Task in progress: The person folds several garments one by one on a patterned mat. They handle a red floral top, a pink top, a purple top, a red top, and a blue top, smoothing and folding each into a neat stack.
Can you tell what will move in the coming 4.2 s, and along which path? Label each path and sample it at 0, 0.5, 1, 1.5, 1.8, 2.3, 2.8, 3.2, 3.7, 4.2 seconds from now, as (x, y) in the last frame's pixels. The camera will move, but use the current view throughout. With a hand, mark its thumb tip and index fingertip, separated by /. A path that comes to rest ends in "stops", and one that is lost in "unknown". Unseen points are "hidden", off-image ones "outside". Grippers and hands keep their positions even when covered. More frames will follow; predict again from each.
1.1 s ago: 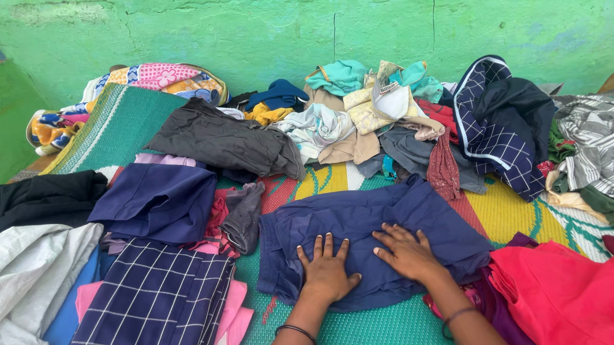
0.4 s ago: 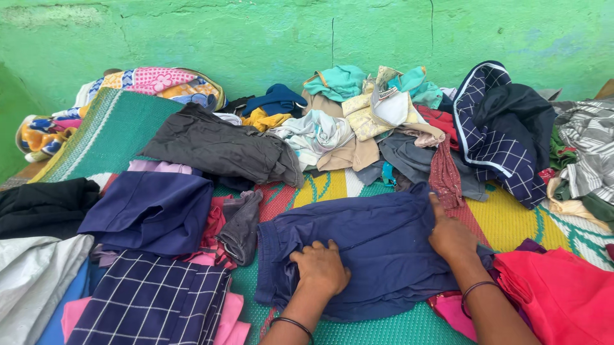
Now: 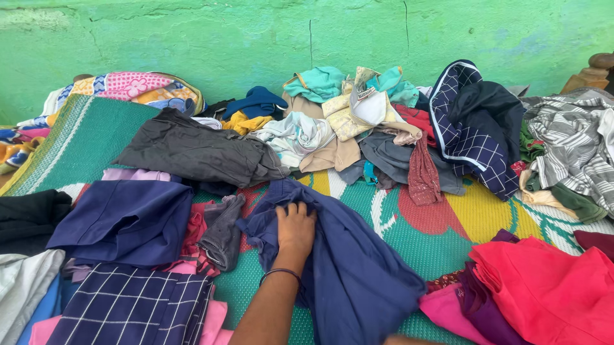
navy blue trousers: (341, 264) (344, 266) (349, 288) (309, 241) stops
left hand: (310, 223)/(314, 213) (334, 243)/(327, 224) (364, 268)/(345, 230) (356, 258)/(355, 235) outside/(365, 290) (384, 325)/(388, 303) (393, 333)/(409, 320) (369, 336)/(377, 308) (368, 309)/(376, 272) (378, 331)/(395, 317)
right hand: (390, 339)/(379, 326) (395, 319)/(373, 302) outside outside/(360, 337) (345, 271)/(335, 256) (317, 217)/(315, 199) (316, 306)/(300, 285) (301, 249)/(296, 231) (325, 244)/(317, 226) (322, 249)/(319, 225)

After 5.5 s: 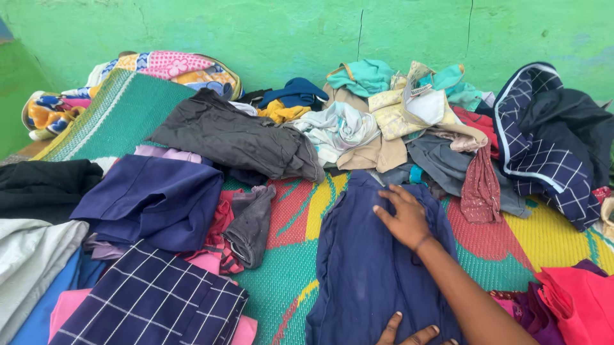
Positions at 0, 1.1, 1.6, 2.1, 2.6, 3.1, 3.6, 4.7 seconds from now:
navy blue trousers: (384, 268) (411, 300) (408, 309) (404, 299) (387, 332) (394, 337) (386, 328) (396, 329)
left hand: outside/(447, 342) (326, 252)/(352, 275) (340, 278)/(330, 291) (323, 290)/(313, 284) (304, 313)/(288, 331) outside outside/(377, 305) (300, 278)/(327, 313)
right hand: (374, 212)/(379, 193) (423, 305)/(415, 317) (458, 342)/(435, 281) (467, 310)/(458, 271) outside outside outside/(367, 337) outside

